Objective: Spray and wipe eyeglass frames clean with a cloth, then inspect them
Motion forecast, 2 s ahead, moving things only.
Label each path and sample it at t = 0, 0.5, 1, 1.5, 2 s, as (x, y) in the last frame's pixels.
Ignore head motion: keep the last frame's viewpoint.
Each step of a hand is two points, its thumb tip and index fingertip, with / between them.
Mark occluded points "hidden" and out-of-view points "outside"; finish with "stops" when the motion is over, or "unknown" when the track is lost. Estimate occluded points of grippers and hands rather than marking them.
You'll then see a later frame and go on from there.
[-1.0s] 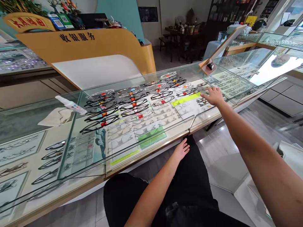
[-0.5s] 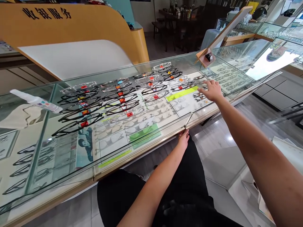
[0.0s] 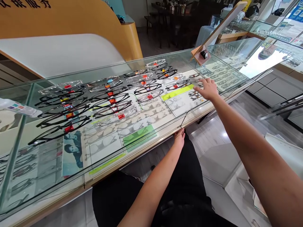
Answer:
white drawer with yellow cases and pink packets: (140, 154) (138, 154) (139, 154) (140, 159) (141, 172)
left hand: (183, 128)/(180, 129) (182, 126)/(179, 129) (184, 127)/(181, 130) (191, 139)/(188, 140) (232, 203)/(230, 191)

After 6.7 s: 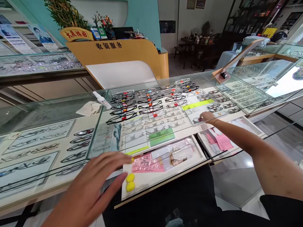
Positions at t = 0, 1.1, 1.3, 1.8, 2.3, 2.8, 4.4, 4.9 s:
clear eyeglasses with orange tag: (197, 93) (196, 93) (197, 94) (202, 95) (211, 129) (196, 116) (198, 115) (198, 115)
black eyeglasses with orange tag: (189, 89) (189, 89) (189, 89) (189, 89) (189, 89) (189, 89) (188, 88) (197, 92)
right hand: (201, 119)/(200, 119) (194, 101)/(200, 104) (194, 97)/(195, 97) (202, 96)/(200, 94) (219, 137)/(208, 134) (198, 120)/(197, 116) (191, 94)/(190, 94) (203, 98)/(196, 94)

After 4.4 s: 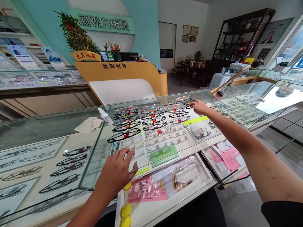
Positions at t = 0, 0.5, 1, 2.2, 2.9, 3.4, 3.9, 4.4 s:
black eyeglasses with orange tag: (189, 105) (200, 109) (222, 151) (195, 129) (195, 125) stops
black eyeglasses with yellow tag: (184, 103) (184, 103) (184, 103) (184, 103) (184, 103) (186, 102) (185, 101) (197, 103)
left hand: (133, 160)/(134, 153) (134, 160)/(134, 153) (132, 157)/(133, 153) stops
right hand: (194, 110)/(192, 110) (206, 114)/(199, 111) (229, 155)/(221, 153) (195, 132)/(194, 131) (199, 121)/(202, 123) (190, 103)/(188, 102) (188, 101)/(187, 102) (199, 105)/(196, 105)

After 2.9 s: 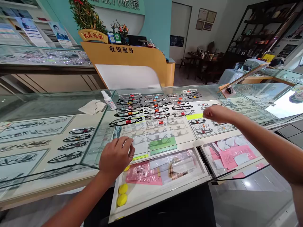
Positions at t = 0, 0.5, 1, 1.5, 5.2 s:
black eyeglasses with yellow tag: (194, 96) (192, 95) (191, 95) (203, 97) (191, 111)
right hand: (203, 117)/(205, 120) (196, 97)/(193, 96) (194, 95)/(192, 96) (205, 100)/(202, 100) (190, 113)/(188, 112)

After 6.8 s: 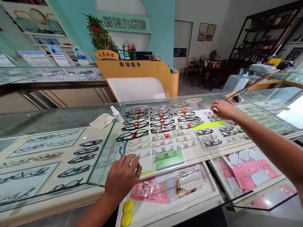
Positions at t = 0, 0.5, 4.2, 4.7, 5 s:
clear eyeglasses with red tag: (194, 100) (191, 101) (197, 117) stops
left hand: (135, 161)/(138, 159) (134, 160)/(138, 159) (190, 138)/(187, 135) (191, 123)/(189, 122) (192, 122)/(189, 123)
right hand: (213, 110)/(213, 112) (195, 103)/(192, 101) (233, 125)/(237, 122) (235, 103)/(234, 109) (229, 103)/(229, 108)

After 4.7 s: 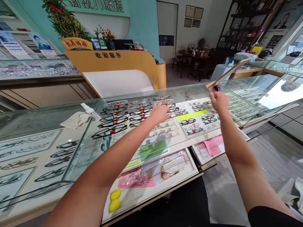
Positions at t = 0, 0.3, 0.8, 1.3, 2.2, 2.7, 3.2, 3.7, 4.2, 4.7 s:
black round eyeglasses: (171, 109) (171, 109) (172, 111) (171, 114) (177, 147) (175, 132) stops
left hand: (170, 116)/(169, 115) (171, 115)/(169, 116) (171, 117)/(169, 118) (172, 120)/(169, 120) (183, 156)/(181, 157) (178, 140)/(177, 141) (178, 138)/(177, 141) (180, 138)/(176, 137) (183, 146)/(181, 143) (169, 176)/(160, 182)
right hand: (210, 94)/(211, 100) (204, 94)/(205, 99) (215, 110)/(221, 109) (214, 110)/(222, 107) (214, 110)/(222, 106) (214, 109)/(222, 106) (214, 110)/(222, 106) (214, 110)/(222, 106) (214, 110)/(222, 106) (233, 112)/(232, 110)

